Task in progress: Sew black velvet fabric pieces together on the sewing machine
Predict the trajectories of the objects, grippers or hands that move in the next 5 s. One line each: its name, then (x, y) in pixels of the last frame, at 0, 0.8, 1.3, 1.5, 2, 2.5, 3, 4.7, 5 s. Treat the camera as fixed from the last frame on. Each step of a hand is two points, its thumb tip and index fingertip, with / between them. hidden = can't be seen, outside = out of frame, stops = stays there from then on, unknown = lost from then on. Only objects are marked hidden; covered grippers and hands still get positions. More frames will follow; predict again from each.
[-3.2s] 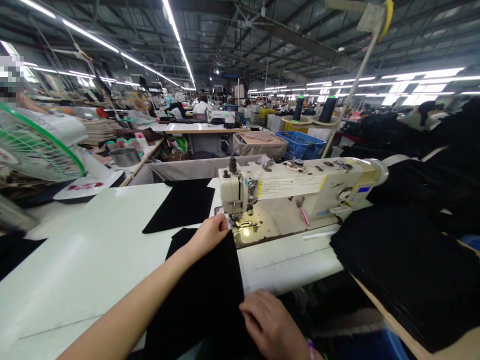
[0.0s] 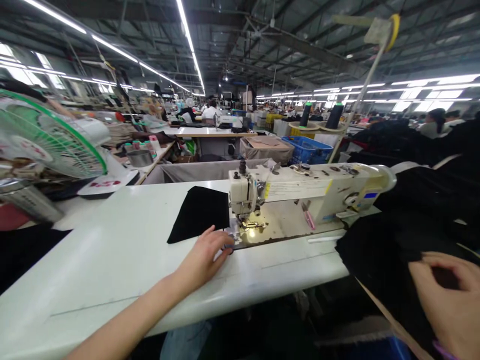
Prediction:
black velvet fabric piece: (386, 268) (232, 289) (229, 315) hidden (231, 267) (227, 272) (222, 277) (212, 276) (213, 291)
left hand: (229, 251)/(236, 244) (227, 230)/(226, 234) unknown
right hand: (404, 266)/(405, 265) (280, 245)/(277, 246) unknown

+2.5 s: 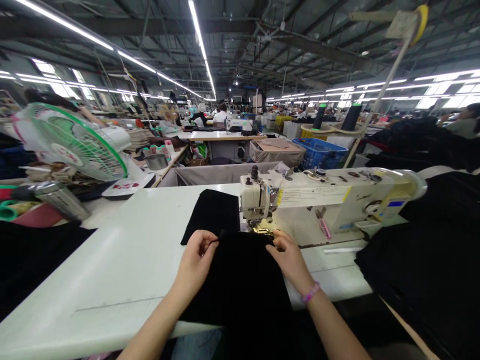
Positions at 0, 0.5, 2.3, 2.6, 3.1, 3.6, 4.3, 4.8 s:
black velvet fabric piece: (240, 280) (237, 290) (228, 288) (227, 300) (230, 274) (231, 264) (227, 231) (222, 215)
left hand: (215, 241)/(215, 241) (208, 247)/(207, 246) (213, 219)/(194, 219) (249, 238)/(246, 236) (248, 228)/(245, 226) (252, 251)/(253, 251) (250, 255)/(258, 257) (248, 234)/(253, 234)
right hand: (266, 244)/(272, 250) (289, 249)/(288, 243) (278, 304)/(278, 295) (271, 327)/(261, 332) (273, 302)/(263, 304) (274, 307)/(259, 302) (260, 253)/(254, 253) (278, 238)/(273, 232)

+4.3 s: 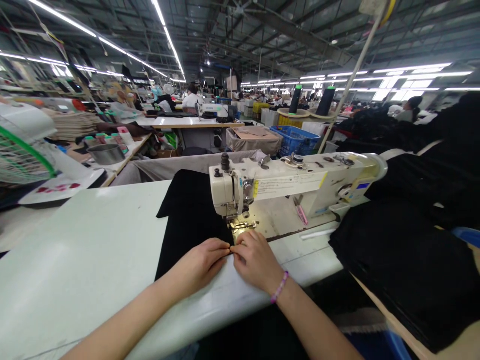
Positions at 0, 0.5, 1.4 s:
black velvet fabric piece: (192, 240) (185, 219) (163, 228)
left hand: (225, 259)/(235, 259) (223, 234)/(229, 233) (236, 291)/(248, 256)
right hand: (237, 253)/(231, 255) (256, 235)/(250, 229) (355, 271)/(357, 276)

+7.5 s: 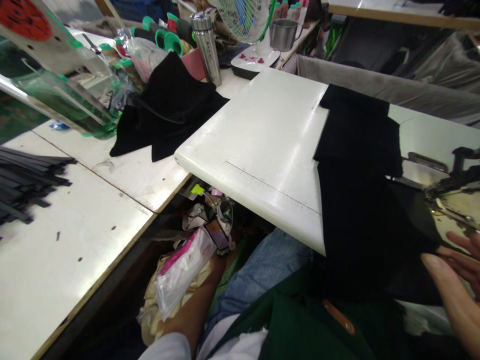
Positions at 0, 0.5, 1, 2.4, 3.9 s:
black velvet fabric piece: hidden (361, 221) (383, 234) (428, 274) outside
left hand: (239, 247)/(234, 241) (284, 204)/(290, 196) (408, 157)/(394, 159) (420, 203)/(381, 200) outside

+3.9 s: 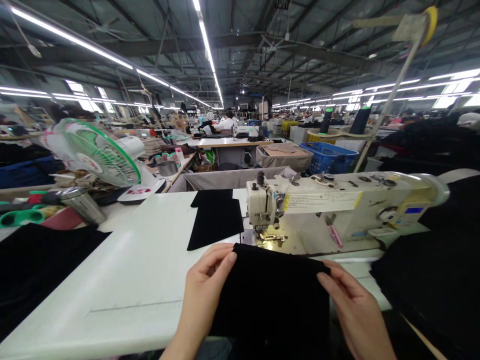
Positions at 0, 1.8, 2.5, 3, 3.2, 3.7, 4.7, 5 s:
black velvet fabric piece: (270, 298) (222, 311) (234, 290) (235, 289) (227, 273) (229, 252) (225, 226) (219, 233)
left hand: (235, 255)/(238, 257) (223, 228)/(217, 228) (253, 234)/(253, 231) (253, 233)/(253, 225) (260, 271)/(264, 268) (259, 283)/(268, 278) (254, 240)/(256, 229) (249, 246)/(251, 239)
right hand: (320, 273)/(316, 269) (280, 353)/(276, 358) (281, 314)/(270, 318) (281, 316)/(267, 314) (282, 318)/(266, 313) (272, 282)/(262, 278) (268, 272)/(262, 260) (269, 273)/(261, 267)

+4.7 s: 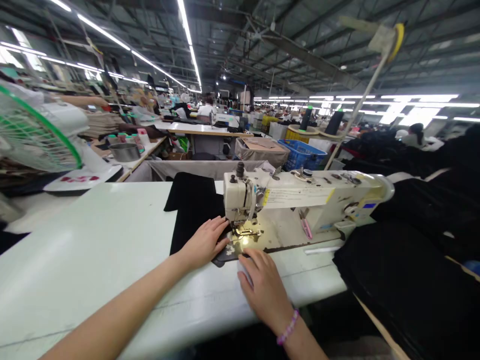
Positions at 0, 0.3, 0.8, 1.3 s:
black velvet fabric piece: (197, 224) (188, 232) (183, 236) (184, 230)
left hand: (228, 239)/(232, 226) (223, 246)/(225, 237) (223, 236)/(227, 221) (225, 230)/(227, 216)
right hand: (242, 272)/(236, 259) (243, 273)/(235, 268) (215, 281)/(214, 261) (220, 273)/(219, 255)

